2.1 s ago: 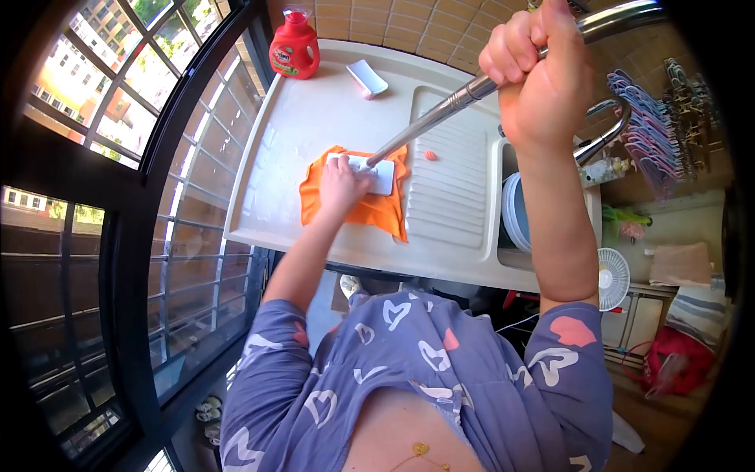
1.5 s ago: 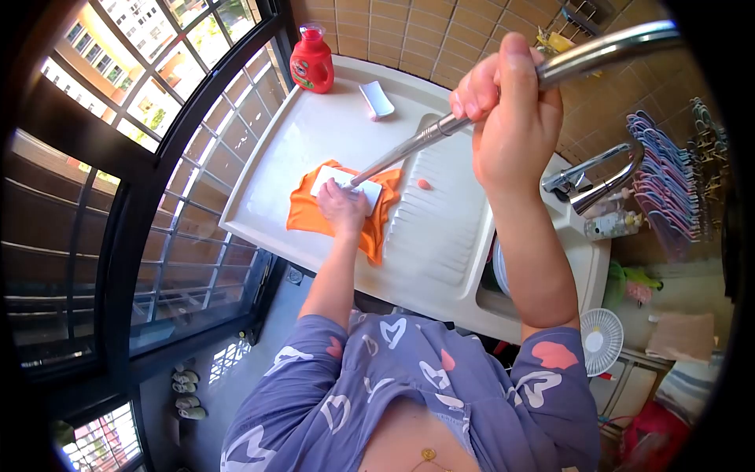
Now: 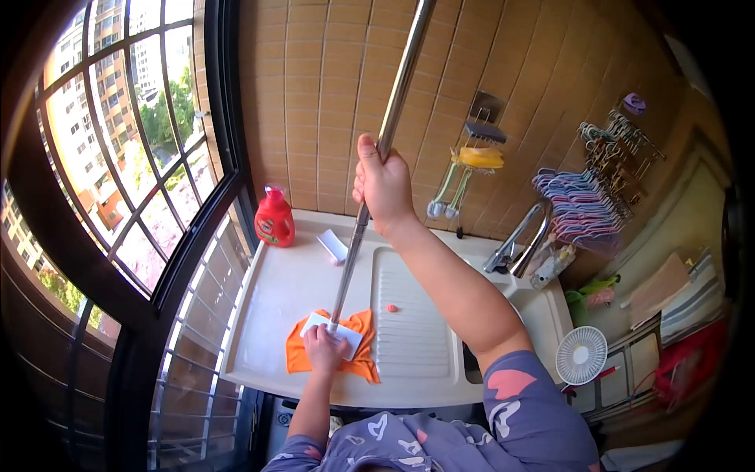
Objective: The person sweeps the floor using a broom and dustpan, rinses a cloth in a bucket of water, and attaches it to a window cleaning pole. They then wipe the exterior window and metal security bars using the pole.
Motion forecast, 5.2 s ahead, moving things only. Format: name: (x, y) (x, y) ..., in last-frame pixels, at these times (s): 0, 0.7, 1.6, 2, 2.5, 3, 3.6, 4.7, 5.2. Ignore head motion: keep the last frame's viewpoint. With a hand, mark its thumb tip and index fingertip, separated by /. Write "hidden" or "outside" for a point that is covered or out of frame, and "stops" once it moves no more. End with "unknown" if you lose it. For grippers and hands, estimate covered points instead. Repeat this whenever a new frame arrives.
metal cleaning pole with flat white head: (365, 212) (427, 264) (501, 322) (478, 315) (508, 324) (507, 323) (377, 277) (329, 262) (359, 260)
left hand: (342, 339)/(324, 326) (315, 309)/(308, 296) (333, 373)/(324, 344) (329, 316)/(320, 306) (328, 300)/(326, 291) (347, 298)/(350, 283) (285, 326)/(280, 308) (320, 337)/(317, 308) (322, 343)/(315, 311)
right hand: (366, 135)/(365, 160) (527, 111)/(529, 140) (646, 228)/(621, 254) (622, 207)/(600, 238) (643, 244)/(617, 267) (639, 240)/(612, 264) (462, 168)/(464, 201) (348, 166)/(362, 200) (398, 168)/(399, 206)

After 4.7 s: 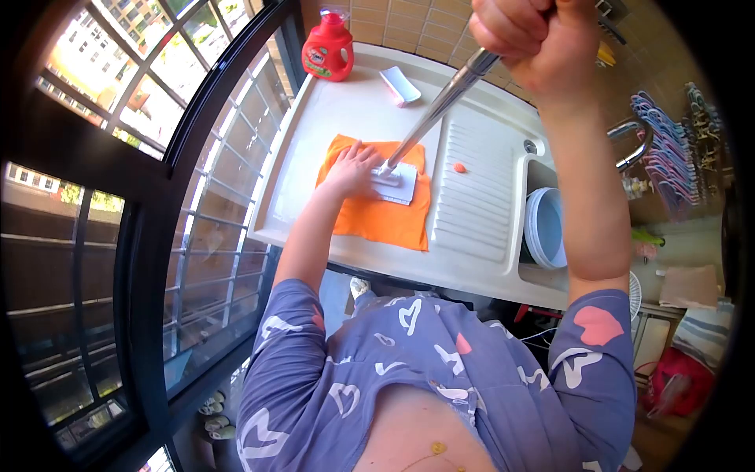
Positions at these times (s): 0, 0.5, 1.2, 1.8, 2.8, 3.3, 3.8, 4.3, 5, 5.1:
metal cleaning pole with flat white head: (462, 80) (501, 92) (451, 4) (414, 80) (418, 68) (448, 76) (566, 186) (526, 235) hidden hidden
orange cloth: (377, 201) (377, 201) (377, 201) (377, 201) (376, 201) (381, 199) (385, 197) (416, 130) (595, 170) (599, 182)
left hand: (374, 191)/(375, 154) (377, 197)/(372, 158) (378, 205)/(371, 164) (373, 201)/(367, 161) (337, 184)/(323, 182) (335, 185)/(336, 186) (366, 178)/(364, 171) (461, 182)/(487, 122) (646, 329)/(675, 309) (638, 344)/(670, 328)
right hand: outside/(543, 5) outside/(581, 42) outside (393, 201)/(400, 163) (396, 115)/(390, 98) (413, 140)/(418, 137) (488, 209)/(489, 199) (536, 259)/(545, 248) (576, 279)/(587, 255) (572, 279)/(582, 258)

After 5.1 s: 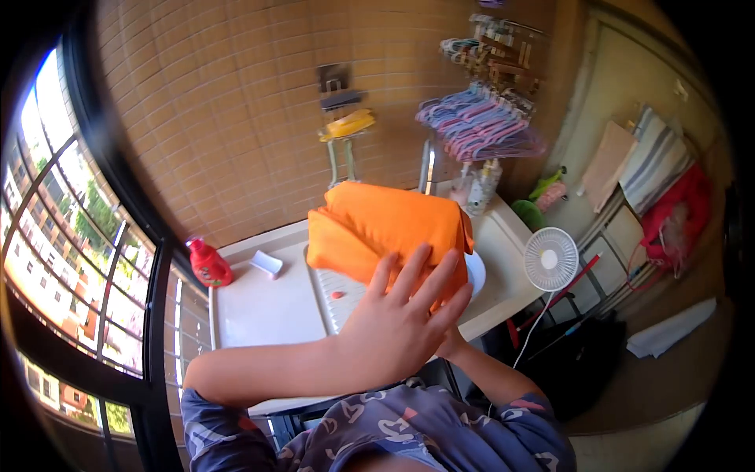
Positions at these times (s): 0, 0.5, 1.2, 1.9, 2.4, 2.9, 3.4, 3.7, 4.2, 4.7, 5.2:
metal cleaning pole with flat white head: hidden hidden (492, 290) hidden hidden hidden hidden (414, 333) (415, 332) (408, 337) (406, 337)
orange cloth: (389, 232) (474, 246) (479, 228) (454, 239) (434, 240) (418, 245) (394, 269) (369, 289) (368, 287) (358, 292) (361, 292)
left hand: (435, 327)/(459, 286) (453, 278)/(469, 257) (455, 263)/(432, 244) (442, 301)/(441, 294) (459, 277)/(466, 254) (439, 280)/(444, 256) (394, 277)/(390, 251) (376, 291)/(377, 284) (360, 305)/(360, 299) (343, 306)/(322, 282) (352, 315)/(356, 307)
right hand: (415, 316)/(412, 295) (463, 312)/(466, 318) (483, 289)/(482, 288) (466, 293)/(466, 300) (448, 305)/(446, 304) (439, 305)/(438, 309) (419, 326)/(421, 332) (404, 336)/(415, 344) (404, 334)/(413, 342) (401, 339)/(406, 346) (399, 341)/(405, 348)

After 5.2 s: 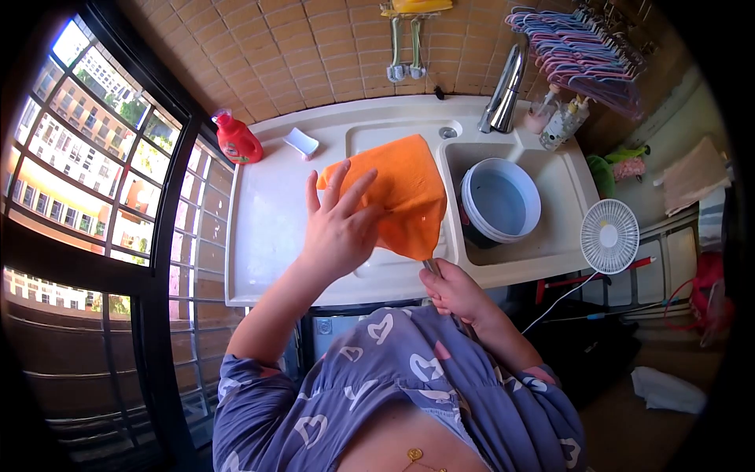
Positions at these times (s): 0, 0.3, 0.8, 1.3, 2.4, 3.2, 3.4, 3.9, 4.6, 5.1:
metal cleaning pole with flat white head: (432, 269) (428, 273) (424, 275) (417, 276) (419, 269) (422, 268) (422, 268) (425, 265) (428, 286) (439, 282)
orange cloth: (393, 197) (385, 198) (385, 201) (383, 207) (387, 206) (392, 204) (393, 202) (396, 199) (394, 217) (407, 219)
left hand: (372, 225)/(379, 216) (397, 228)/(403, 214) (396, 216)/(407, 207) (400, 217)/(404, 205) (403, 196)/(369, 144) (411, 204)/(382, 173) (413, 208)/(387, 164) (399, 227)/(377, 165) (382, 234)/(386, 183) (403, 236)/(402, 185)
right hand: (422, 271)/(426, 282) (416, 276)/(422, 284) (412, 279)/(418, 291) (408, 283)/(414, 291) (414, 284)/(422, 291) (416, 281)/(424, 290) (416, 283)/(424, 291) (418, 279)/(424, 286) (432, 229)/(447, 201) (418, 235)/(420, 176)

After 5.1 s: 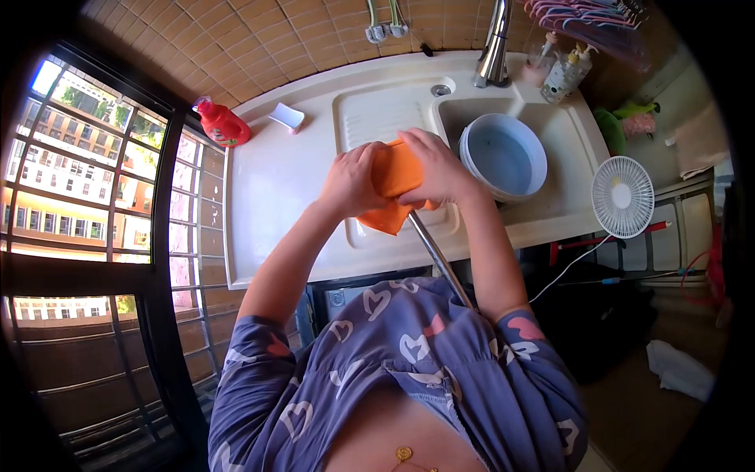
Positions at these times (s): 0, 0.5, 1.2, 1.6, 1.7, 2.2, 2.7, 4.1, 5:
metal cleaning pole with flat white head: (433, 250) (435, 250) (437, 256) (440, 256) (438, 257) (441, 262) (440, 260) (421, 266) (419, 269)
orange cloth: (393, 183) (385, 186) (387, 194) (388, 196) (387, 198) (393, 202) (387, 197) (371, 207) (369, 207)
left hand: (390, 202)/(384, 147) (368, 212)/(354, 160) (373, 219)/(359, 168) (375, 225)/(357, 172) (373, 223)/(357, 172) (374, 222)/(365, 176) (368, 189)/(378, 187) (358, 194)/(367, 193) (356, 198)/(362, 192)
right hand: (406, 200)/(403, 135) (411, 204)/(407, 143) (412, 209)/(406, 153) (412, 210)/(403, 150) (414, 210)/(405, 152) (420, 213)/(410, 162) (415, 211)/(406, 159) (390, 217)/(388, 164) (382, 187)/(382, 186)

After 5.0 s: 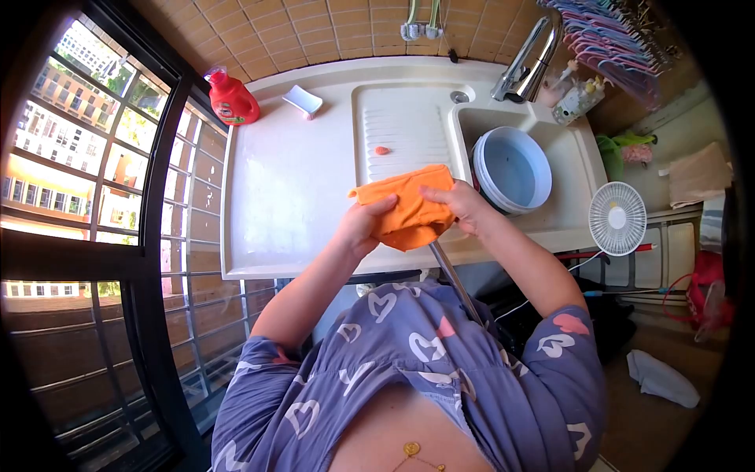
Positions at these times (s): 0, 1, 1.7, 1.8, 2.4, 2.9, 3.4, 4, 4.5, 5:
metal cleaning pole with flat white head: (449, 271) (451, 264) (456, 260) (457, 259) (442, 258) (437, 244) (445, 243) (454, 246) stops
orange cloth: (403, 205) (412, 196) (425, 185) (427, 184) (397, 169) (385, 166) (390, 166) (398, 164) (402, 169) (402, 179)
left hand: (393, 196)/(396, 190) (398, 191)/(398, 185) (404, 176)/(407, 172) (401, 173)/(406, 170) (373, 172)/(371, 147) (362, 170)/(364, 153) (371, 169)/(376, 156) (395, 189)/(390, 161) (386, 202)/(390, 168) (381, 212)/(385, 179)
right hand: (422, 188)/(417, 186) (437, 189)/(430, 184) (453, 177)/(444, 169) (456, 173)/(445, 164) (436, 149)/(426, 143) (419, 190)/(418, 177) (424, 197)/(421, 186) (432, 194)/(424, 182) (435, 200)/(433, 189) (441, 213)/(454, 193)

